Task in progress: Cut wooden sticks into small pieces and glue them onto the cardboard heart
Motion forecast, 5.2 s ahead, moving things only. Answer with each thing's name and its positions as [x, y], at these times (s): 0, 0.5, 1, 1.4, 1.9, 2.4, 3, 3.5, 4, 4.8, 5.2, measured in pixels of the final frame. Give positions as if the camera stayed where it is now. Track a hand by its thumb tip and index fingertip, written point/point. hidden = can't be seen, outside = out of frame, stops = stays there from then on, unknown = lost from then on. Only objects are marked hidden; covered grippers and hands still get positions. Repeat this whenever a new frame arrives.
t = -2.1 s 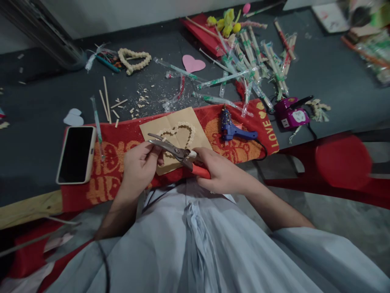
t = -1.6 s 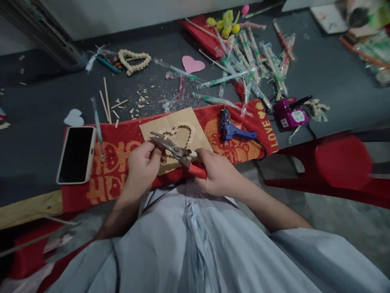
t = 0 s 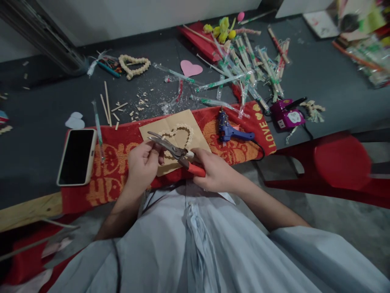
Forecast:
red-handled cutting pliers: [180, 155] [181, 158] [180, 158] [180, 156] [181, 157] [181, 158] [180, 154] [179, 153] [181, 155] [173, 149] [182, 138]
short wooden stick piece: hidden hidden hidden hidden [147, 149] [148, 152] hidden hidden [146, 148] [146, 136] [138, 133]
left hand: [161, 144]/[163, 153] [166, 155]/[160, 157] [161, 147]/[162, 154] [160, 148]/[161, 157] [162, 162]/[157, 161] [159, 146]/[150, 162] [161, 144]/[162, 150] [155, 149]/[154, 158] [161, 149]/[160, 155] [155, 137]/[154, 146] [142, 131]/[148, 141]
right hand: [196, 176]/[189, 159] [198, 177]/[189, 159] [195, 177]/[190, 161] [196, 176]/[191, 165] [199, 176]/[187, 153] [199, 179]/[187, 154] [194, 171]/[192, 159] [193, 170]/[192, 160] [199, 175]/[188, 150] [188, 168]/[186, 157] [187, 152]/[191, 150]

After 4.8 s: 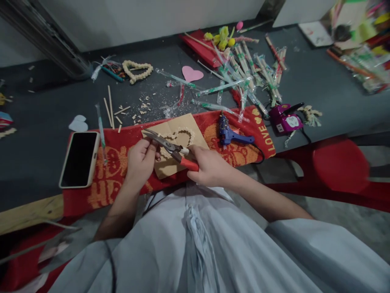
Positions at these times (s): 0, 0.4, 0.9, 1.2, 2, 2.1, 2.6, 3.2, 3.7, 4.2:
red-handled cutting pliers: [175, 152] [184, 141] [185, 142] [186, 144] [186, 147] [185, 147] [178, 147] [181, 149] [184, 151] [186, 151]
short wooden stick piece: [150, 139] [145, 137] [147, 134] [154, 133] [125, 136] [127, 136] [122, 132] stops
left hand: [158, 140]/[157, 149] [145, 135]/[151, 145] [151, 132]/[153, 142] [157, 134]/[160, 137] [125, 136]/[125, 142] [129, 136]/[129, 143] [179, 152]/[179, 156] [182, 151]/[180, 157] [185, 154]/[180, 162] [186, 152]/[184, 162]
right hand: [189, 170]/[188, 160] [188, 155]/[193, 153] [189, 158]/[192, 155] [190, 159]/[192, 156] [191, 164]/[188, 160] [190, 163]/[187, 160] [182, 162]/[181, 158] [186, 153]/[178, 157] [184, 158]/[181, 159] [186, 160]/[182, 158]

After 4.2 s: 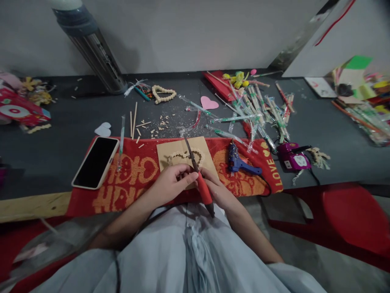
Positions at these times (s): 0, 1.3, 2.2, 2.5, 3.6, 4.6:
red-handled cutting pliers: [197, 171] [241, 171] [269, 167] [271, 169] [262, 177] [252, 173]
clear and green chopstick wrapper: hidden hidden [275, 135] [276, 141] [271, 81] [256, 92]
left hand: [199, 173]/[195, 182] [226, 143]/[218, 151] [273, 132]/[275, 134] [273, 136]/[269, 138] [279, 57]/[278, 57] [264, 73]/[242, 93]
right hand: [196, 180]/[192, 177] [238, 176]/[233, 174] [268, 170]/[261, 170] [270, 172]/[261, 170] [259, 182]/[253, 179] [248, 177]/[245, 175]

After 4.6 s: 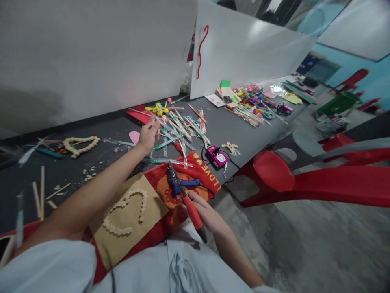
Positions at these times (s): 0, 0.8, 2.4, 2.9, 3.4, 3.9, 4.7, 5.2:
red-handled cutting pliers: [185, 198] [182, 196] [210, 178] [210, 179] [216, 169] [220, 167] [214, 156] [219, 150]
clear and green chopstick wrapper: [163, 130] [165, 132] [195, 149] [169, 165] [166, 173] [178, 193] [184, 173] [104, 170]
left hand: [160, 117]/[154, 133] [164, 126]/[159, 132] [194, 154]/[190, 158] [200, 158]/[194, 166] [198, 161]/[194, 170] [208, 177]/[205, 187] [171, 182]/[167, 195] [80, 186]/[86, 190]
right hand: [183, 204]/[181, 201] [180, 203]/[179, 200] [206, 185]/[202, 187] [207, 183]/[203, 186] [211, 170]/[207, 175] [205, 171]/[207, 170] [201, 163]/[209, 163] [204, 160]/[212, 159]

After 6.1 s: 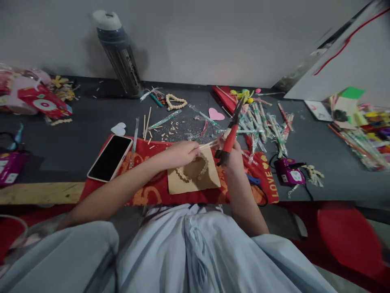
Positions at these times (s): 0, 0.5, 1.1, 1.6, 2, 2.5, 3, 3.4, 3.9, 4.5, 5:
red-handled cutting pliers: [232, 130] [223, 146] [200, 172] [200, 179] [201, 181] [194, 182] [199, 179] [203, 176] [198, 182] [196, 186] [194, 186]
long wooden chopstick: [206, 146] [170, 145] [173, 148] [172, 153] [154, 142] [153, 148] [154, 154] [161, 157] [162, 171] [158, 176] [160, 176]
long wooden chopstick: [206, 147] [172, 148] [175, 149] [174, 155] stops
left hand: [197, 150]/[196, 157] [163, 152]/[164, 152] [169, 154]/[171, 154] [171, 160]/[174, 158] [146, 136]/[147, 137] [153, 146]/[152, 147] [157, 153]/[159, 151] [166, 160]/[170, 162] [180, 166]/[181, 163] [175, 172]/[180, 169] [175, 171]/[179, 172]
right hand: [217, 139]/[223, 139] [216, 152]/[216, 153] [201, 180]/[197, 176] [201, 185]/[198, 184] [201, 187]/[198, 187] [196, 187]/[193, 185] unknown

